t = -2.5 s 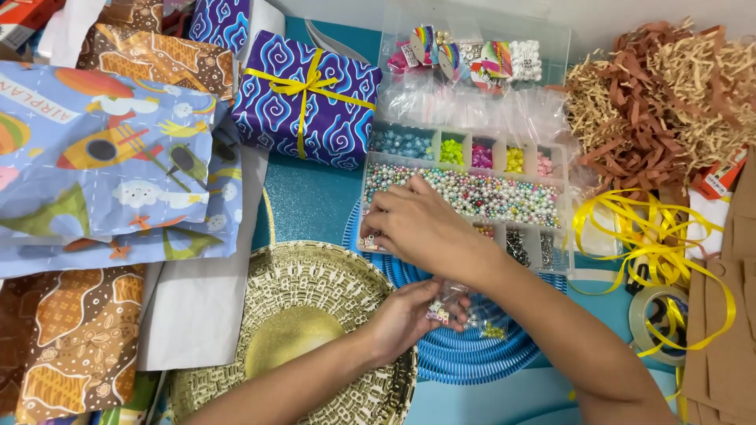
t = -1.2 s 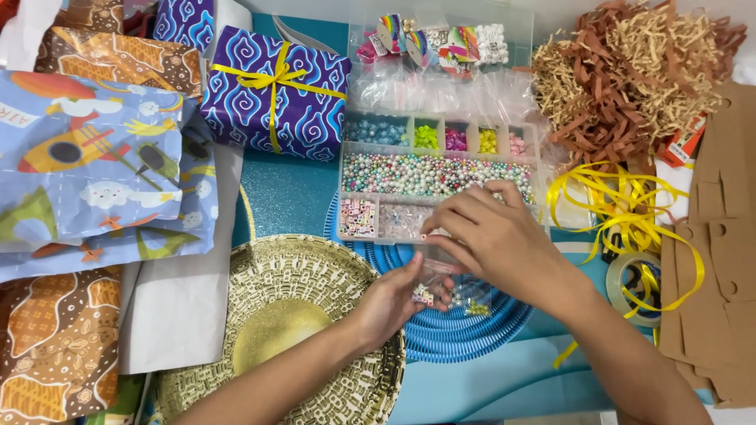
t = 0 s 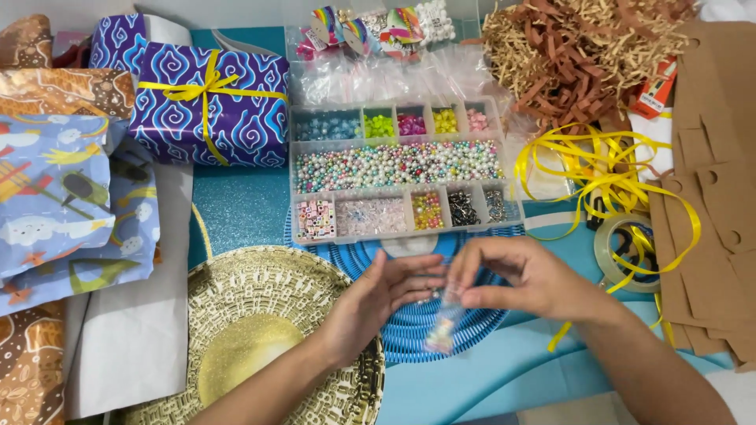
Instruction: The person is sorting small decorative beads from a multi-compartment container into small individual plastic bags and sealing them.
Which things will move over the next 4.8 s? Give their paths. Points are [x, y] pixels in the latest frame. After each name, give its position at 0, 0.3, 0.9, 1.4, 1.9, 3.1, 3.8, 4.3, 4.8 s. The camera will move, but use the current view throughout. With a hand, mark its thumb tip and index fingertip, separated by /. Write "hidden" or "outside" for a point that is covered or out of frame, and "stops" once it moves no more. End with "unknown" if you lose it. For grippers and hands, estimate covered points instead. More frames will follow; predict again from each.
small clear zip bag of letter cube beads: [444, 327] [461, 269] [448, 291] [445, 288] [444, 289] [429, 299] [438, 296] [444, 304] [444, 304]
left hand: [385, 252]/[442, 260] [397, 272]/[424, 263] [441, 315]/[443, 298] [441, 313]/[442, 298] [437, 304]/[439, 294] [422, 290]/[419, 291] [396, 272]/[403, 264] [400, 305]/[410, 275] [446, 324]/[429, 258]
right hand: [462, 302]/[465, 292] [469, 265]/[474, 257] [453, 288]/[447, 256] [453, 277]/[446, 257] [453, 282]/[446, 258] [449, 286]/[451, 285] [452, 287]/[451, 281] [473, 273]/[473, 267] [469, 276]/[463, 273]

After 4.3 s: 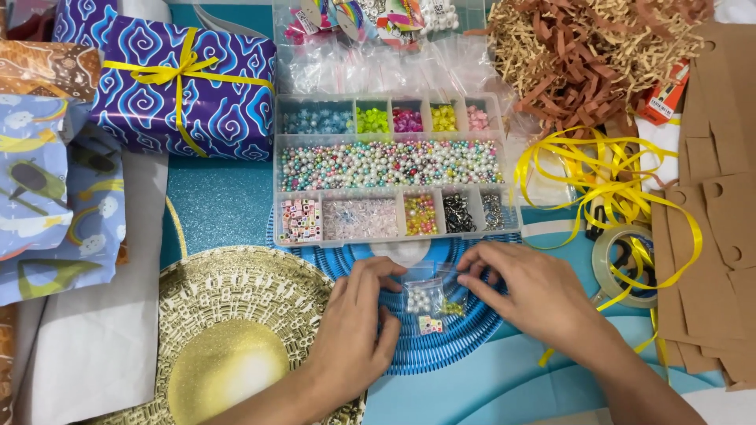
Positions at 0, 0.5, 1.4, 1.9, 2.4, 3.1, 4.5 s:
small clear zip bag of letter cube beads: [429, 314] [429, 314] [429, 314] [429, 314] [429, 311] [441, 293] [428, 294]
left hand: [387, 314]/[399, 282] [435, 336]/[419, 265] [397, 295]/[396, 266] [403, 299]/[405, 271] [435, 308]/[413, 264] [434, 288]/[430, 285] [417, 280]/[421, 286]
right hand: [465, 280]/[466, 273] [461, 284]/[455, 280] [468, 252]/[488, 272] [440, 268]/[453, 260] [443, 293]/[446, 291] [443, 284]/[447, 259] [445, 287]/[452, 267]

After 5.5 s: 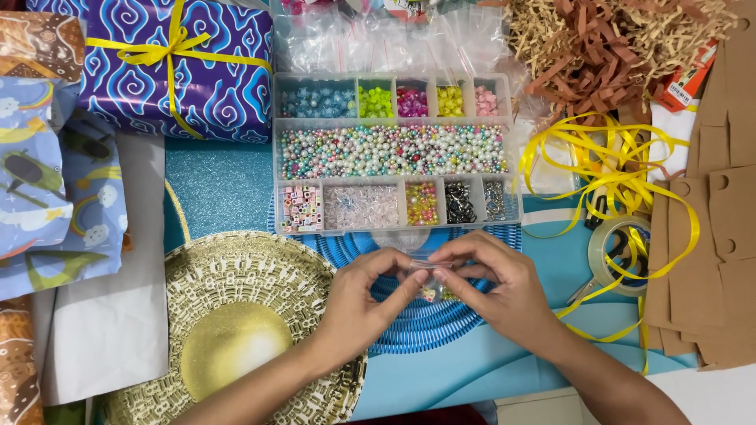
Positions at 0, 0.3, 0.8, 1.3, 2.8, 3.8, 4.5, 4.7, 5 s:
small clear zip bag of letter cube beads: [430, 286] [429, 286] [433, 299] [438, 286] [447, 296] stops
small clear zip bag for yellow beads: hidden hidden hidden hidden [451, 39] [420, 270] [425, 288] [424, 288] [426, 294]
left hand: [424, 277]/[425, 278] [424, 279]/[423, 282] [426, 282]/[419, 290] [407, 270]/[410, 275] [402, 267]/[410, 262] [407, 270]/[405, 262] [427, 292]/[415, 292] [427, 292]/[411, 295] [435, 333]/[449, 286]
right hand: [439, 275]/[434, 260] [432, 280]/[432, 261] [435, 279]/[435, 256] [438, 275]/[442, 256] [442, 39]/[450, 28] [430, 288]/[441, 282] [427, 300]/[432, 280] [430, 300]/[432, 283] [444, 308]/[436, 302]

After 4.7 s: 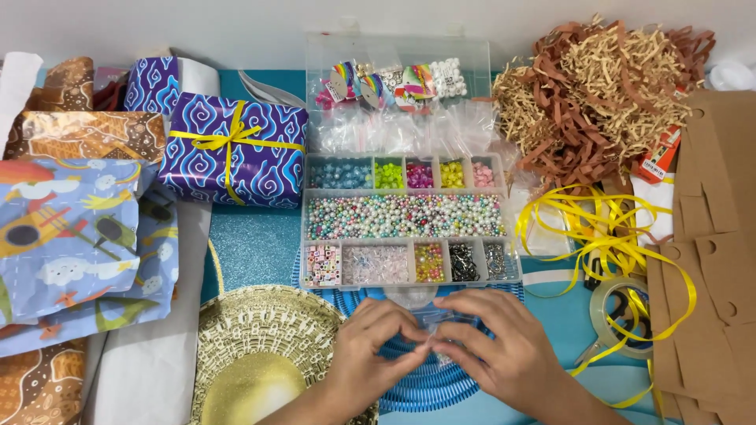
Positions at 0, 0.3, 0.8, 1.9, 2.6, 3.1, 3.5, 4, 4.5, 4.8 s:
pinch of yellow beads: hidden hidden hidden hidden hidden hidden [446, 169] [439, 200] [435, 307] [451, 289]
left hand: [433, 340]/[419, 342] [441, 378]/[453, 334] [446, 353]/[422, 326] [427, 348]/[448, 333] [414, 327]/[443, 320] [413, 323]/[442, 319] [416, 325]/[443, 320] [418, 326]/[444, 319] [414, 320]/[439, 315] [411, 312]/[440, 316]
right hand: [436, 348]/[438, 332] [449, 356]/[441, 349] [439, 342]/[430, 334] [435, 345]/[434, 334] [492, 189]/[484, 187] [449, 184]/[450, 184] [454, 172]/[447, 174] [453, 204]/[438, 201] [437, 311]/[429, 291] [441, 299]/[435, 286]

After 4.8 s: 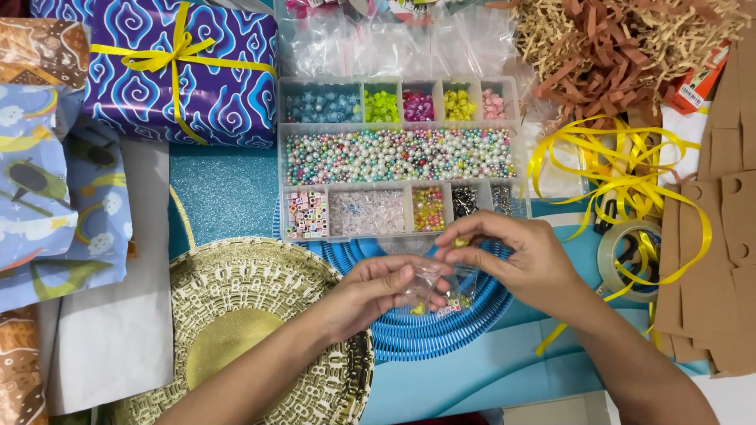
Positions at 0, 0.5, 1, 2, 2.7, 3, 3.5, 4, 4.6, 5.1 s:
pinch of yellow beads: [459, 243] [470, 190] hidden hidden hidden hidden hidden hidden hidden hidden
yellow bead: hidden hidden hidden hidden [465, 95] [472, 154] [427, 260] [417, 302] hidden hidden
left hand: [413, 268]/[444, 271] [414, 273]/[446, 270] [415, 275]/[448, 272] [417, 276]/[449, 272] [417, 275]/[448, 271] [415, 271]/[446, 268] [411, 266]/[441, 270] [410, 264]/[440, 268] [402, 248]/[443, 265] [411, 259]/[446, 261]
right hand: [448, 255]/[441, 239] [473, 198]/[467, 183] [457, 103]/[459, 123] [460, 113]/[445, 102] [471, 108]/[469, 86] [478, 157]/[472, 121] [432, 261]/[430, 249] [426, 271]/[421, 261] [422, 260]/[427, 257] [452, 175]/[442, 172]

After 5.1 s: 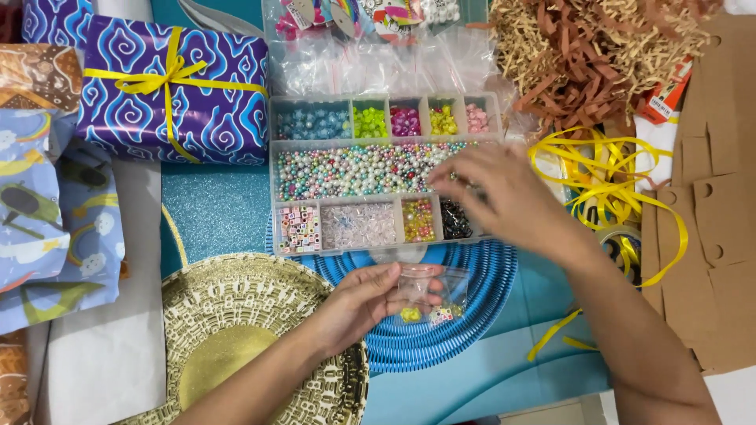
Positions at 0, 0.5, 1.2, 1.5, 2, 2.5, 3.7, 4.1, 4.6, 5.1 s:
yellow bead: hidden hidden [425, 249] [416, 264] [416, 268] [409, 301] hidden hidden hidden hidden
yellow bead: hidden hidden hidden hidden hidden hidden hidden hidden [451, 116] [426, 248]
left hand: [403, 271]/[437, 271] [403, 272]/[437, 277] [400, 263]/[435, 271] [399, 263]/[435, 273] [399, 261]/[434, 273] [389, 255]/[429, 276] [403, 268]/[435, 272] [402, 267]/[436, 272] [403, 268]/[435, 273] [400, 257]/[434, 272]
right hand: [439, 188]/[429, 185] [435, 129]/[432, 120] [429, 245]/[418, 237] [424, 262]/[420, 251] [421, 260]/[413, 256] [419, 276]/[417, 274] [464, 120]/[447, 116] [439, 133]/[435, 125] [459, 122]/[446, 108] [428, 250]/[433, 219]

